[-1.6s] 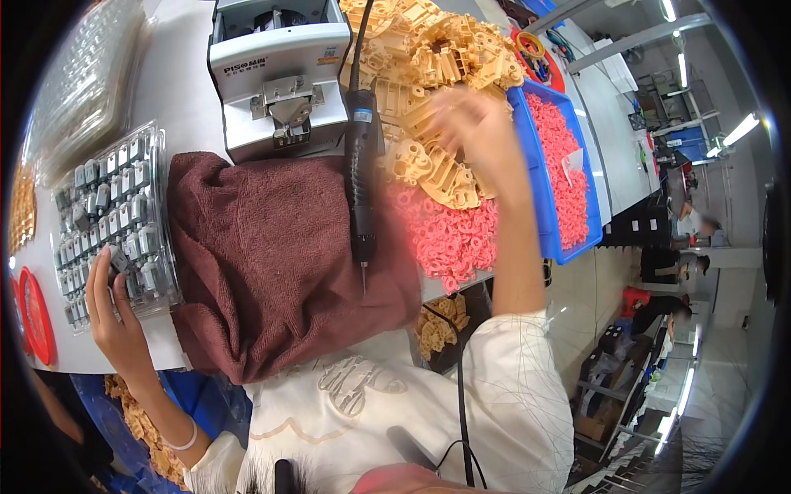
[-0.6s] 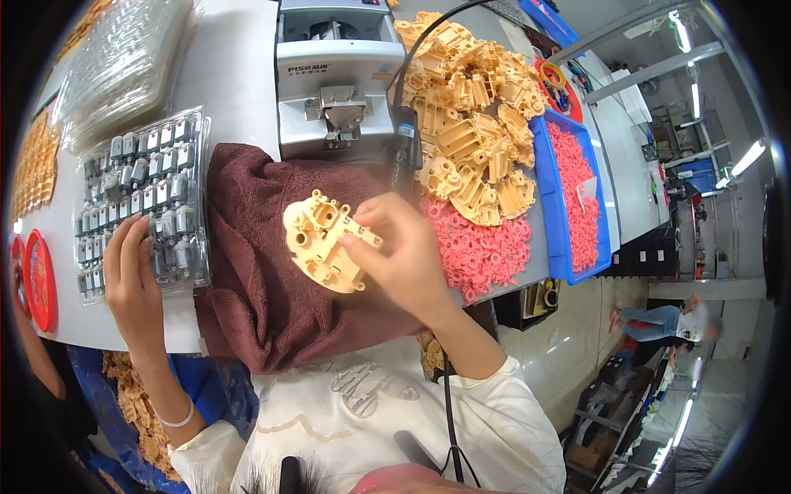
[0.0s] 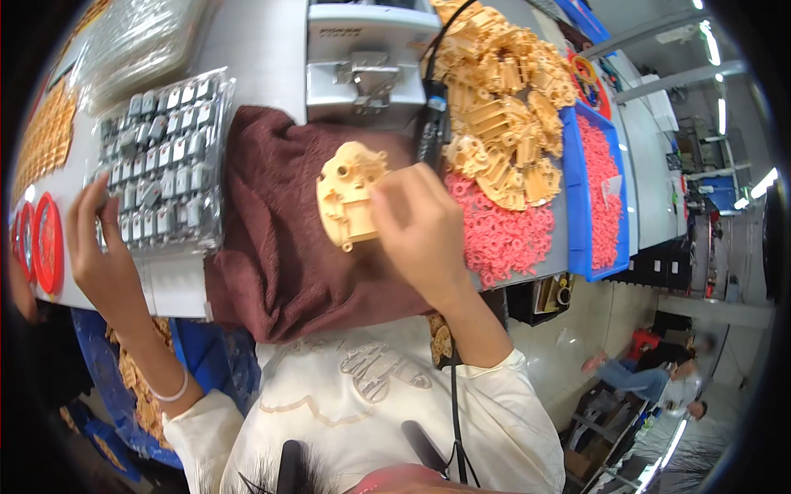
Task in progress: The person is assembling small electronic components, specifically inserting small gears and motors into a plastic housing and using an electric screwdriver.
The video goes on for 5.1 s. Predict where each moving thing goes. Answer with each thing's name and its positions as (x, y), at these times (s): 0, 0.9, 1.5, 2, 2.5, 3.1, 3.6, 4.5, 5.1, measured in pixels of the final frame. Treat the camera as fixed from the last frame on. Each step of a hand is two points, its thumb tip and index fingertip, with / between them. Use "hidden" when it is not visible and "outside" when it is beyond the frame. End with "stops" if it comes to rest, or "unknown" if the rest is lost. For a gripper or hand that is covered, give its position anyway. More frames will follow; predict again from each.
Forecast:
black electric screwdriver: (429, 148) (429, 148) (429, 148) (429, 148) (429, 148) (429, 148) (429, 148) (527, 129) (489, 19)
beige plastic housing: (355, 195) (358, 206) (349, 192) (356, 191) (358, 196) (355, 195) (353, 187) (370, 198) (374, 217)
small silver motor: (101, 188) (246, 166) (367, 164) (367, 164) (367, 164) (367, 164) (367, 164) (378, 162) (374, 166)
pink plastic motor bracket: hidden hidden (486, 205) (468, 157) (365, 166) (360, 163) (367, 160) (377, 161) (376, 167)
left hand: (105, 204)/(103, 178) (370, 179)/(372, 167) (358, 236)/(381, 150) (374, 238)/(374, 132) (376, 232)/(362, 131) (372, 228)/(365, 135) (373, 216)/(372, 129) (377, 169)/(378, 150) (372, 177)/(373, 159)
right hand: (375, 193)/(386, 191) (529, 210)/(532, 204) (475, 203)/(484, 203) (472, 165)/(479, 159) (377, 169)/(379, 152) (367, 173)/(380, 156) (412, 191)/(450, 156) (516, 150)/(545, 61) outside

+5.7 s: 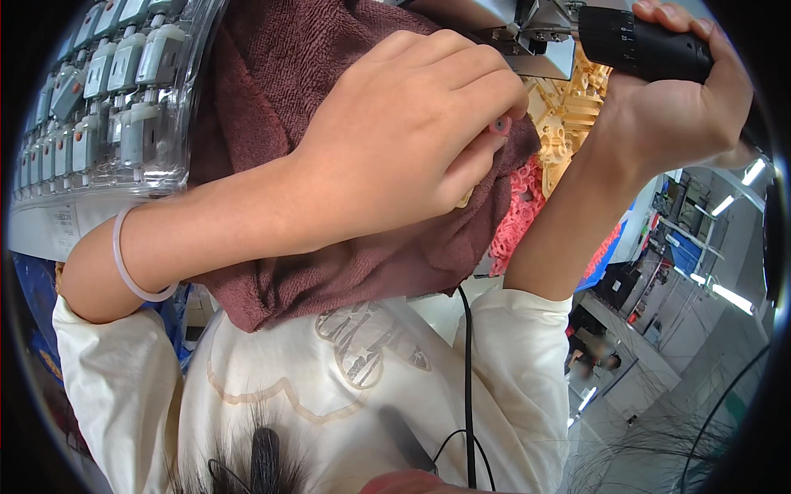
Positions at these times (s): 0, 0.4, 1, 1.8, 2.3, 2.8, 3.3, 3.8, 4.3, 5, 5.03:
black electric screwdriver: (680, 56) (690, 102) (681, 177) (676, 165) (679, 168) (678, 170) (673, 173) (672, 197) (654, 234) (665, 205) (666, 209)
beige plastic housing: (466, 198) (473, 199) (469, 199) (469, 198) (470, 199) (469, 199) hidden hidden hidden (464, 176) (465, 176)
left hand: (482, 130)/(505, 109) (491, 140)/(516, 117) (482, 129)/(515, 113) (491, 124)/(519, 102) (489, 128)/(514, 102) (488, 128)/(508, 99) (475, 127)/(490, 95) (468, 118)/(476, 81) (494, 128)/(496, 91) stops
right hand: (730, 95)/(717, 72) (743, 137)/(726, 105) (740, 181)/(716, 158) (741, 182)/(719, 155) (736, 202)/(724, 173) (733, 209)/(724, 181) (740, 222)/(726, 184) (733, 251)/(719, 212) (706, 268)/(686, 209) (733, 160)/(710, 153) (737, 147)/(710, 149)

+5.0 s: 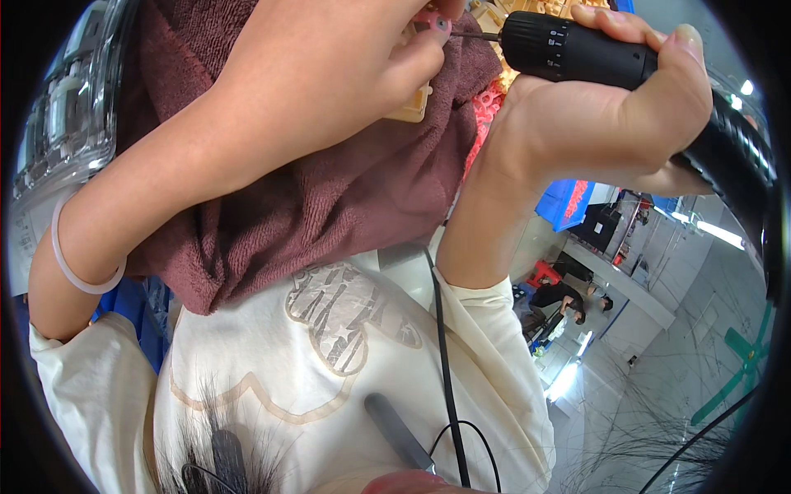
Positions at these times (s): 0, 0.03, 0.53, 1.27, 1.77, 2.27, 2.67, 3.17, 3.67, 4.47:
black electric screwdriver: (649, 77) (650, 81) (659, 139) (677, 67) (668, 67) (670, 15) hidden outside hidden hidden
beige plastic housing: (410, 96) (411, 97) (430, 86) (396, 65) (390, 61) (391, 47) (424, 88) hidden hidden hidden
pink plastic motor bracket: (438, 23) (439, 23) hidden hidden hidden hidden (441, 22) (456, 53) (463, 38) (475, 14)
left hand: (436, 34)/(429, 4) (437, 34)/(429, 5) (467, 23)/outside (429, 12)/outside (424, 6)/outside (423, 5)/outside (416, 29)/(435, 8) (420, 64)/(455, 35) (423, 50)/(458, 23) (458, 21)/outside

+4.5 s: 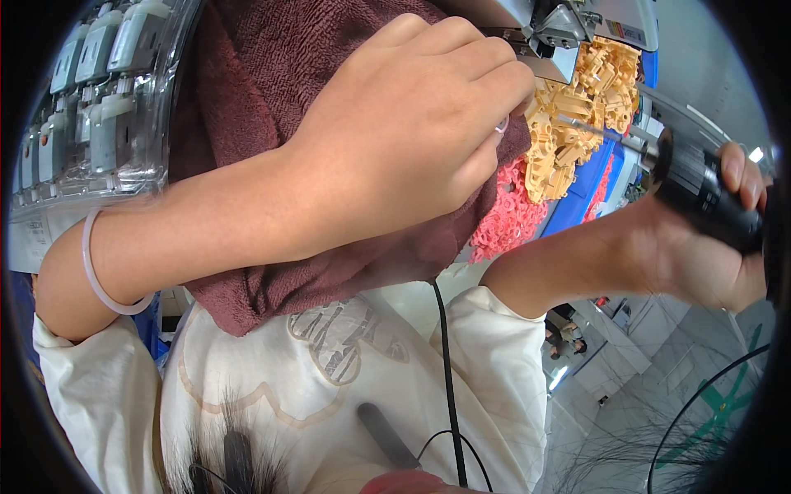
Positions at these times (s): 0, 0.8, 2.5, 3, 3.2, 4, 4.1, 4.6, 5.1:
black electric screwdriver: (729, 210) (677, 158) (621, 290) (606, 248) (556, 163) (523, 124) stops
beige plastic housing: hidden hidden hidden hidden hidden hidden hidden (619, 50) (492, 204)
left hand: (483, 126)/(510, 106) (485, 120)/(511, 97) (336, 250)/(379, 157) unknown

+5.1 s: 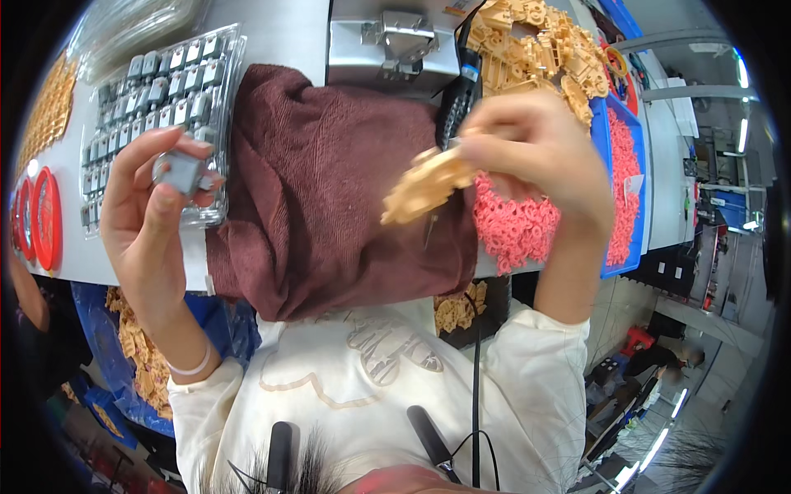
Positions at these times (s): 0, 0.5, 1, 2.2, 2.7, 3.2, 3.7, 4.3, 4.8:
black electric screwdriver: (455, 117) (455, 117) (455, 117) (455, 117) (455, 117) (455, 117) (455, 117) (455, 117) (450, 151)
beige plastic housing: (428, 185) (367, 192) (393, 190) (384, 163) (387, 169) (387, 172) (389, 165) (384, 174) (383, 174)
small silver motor: (180, 173) (356, 124) hidden (404, 139) stops
pink plastic motor bracket: hidden hidden hidden (509, 146) (402, 136) (413, 126) (409, 137) (401, 136) (402, 137)
left hand: (160, 188)/(171, 132) (377, 142)/(356, 118) (402, 164)/(383, 150) (392, 216)/(417, 122) (399, 211)/(410, 102) (398, 209)/(410, 103) (414, 177)/(416, 107) (400, 145)/(409, 128) (400, 147)/(411, 126)
right hand: (459, 137)/(470, 152) (412, 115)/(414, 88) (528, 190)/(527, 162) (511, 140)/(504, 113) (421, 136)/(424, 128) (408, 147)/(419, 135) (454, 147)/(492, 115) (447, 163)/(482, 126) (458, 172)/(489, 139)

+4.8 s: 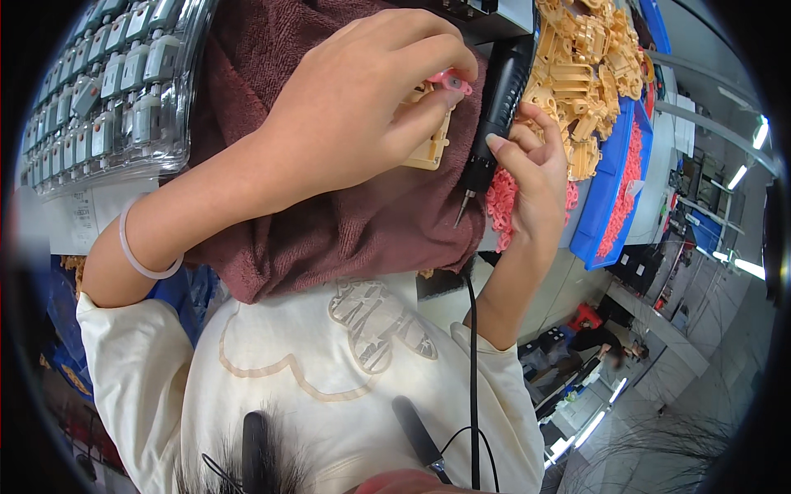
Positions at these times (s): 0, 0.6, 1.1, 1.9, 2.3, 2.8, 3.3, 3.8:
black electric screwdriver: (497, 111) (492, 94) (494, 101) (512, 110) (702, 108) (661, 13) (651, 3) (645, 8)
beige plastic housing: (428, 126) (425, 125) (426, 120) (425, 123) (440, 134) (461, 189) (459, 196) (463, 162)
small silver motor: (454, 82) (451, 80) (453, 78) (452, 77) (467, 86) (474, 93) (480, 101) (487, 108)
pink plastic motor bracket: (451, 82) (449, 80) (451, 79) (449, 76) (465, 86) (486, 120) (486, 115) (486, 110)
left hand: (445, 93)/(464, 71) (446, 90)/(464, 68) (453, 90)/(466, 68) (448, 85)/(464, 60) (453, 95)/(467, 72) (469, 124)/(484, 100) (464, 129)/(483, 105) (472, 117)/(496, 95)
right hand: (488, 133)/(521, 103) (481, 130)/(536, 101) (461, 120)/(513, 92) (502, 130)/(514, 95) (732, 90)/(721, 66) unknown

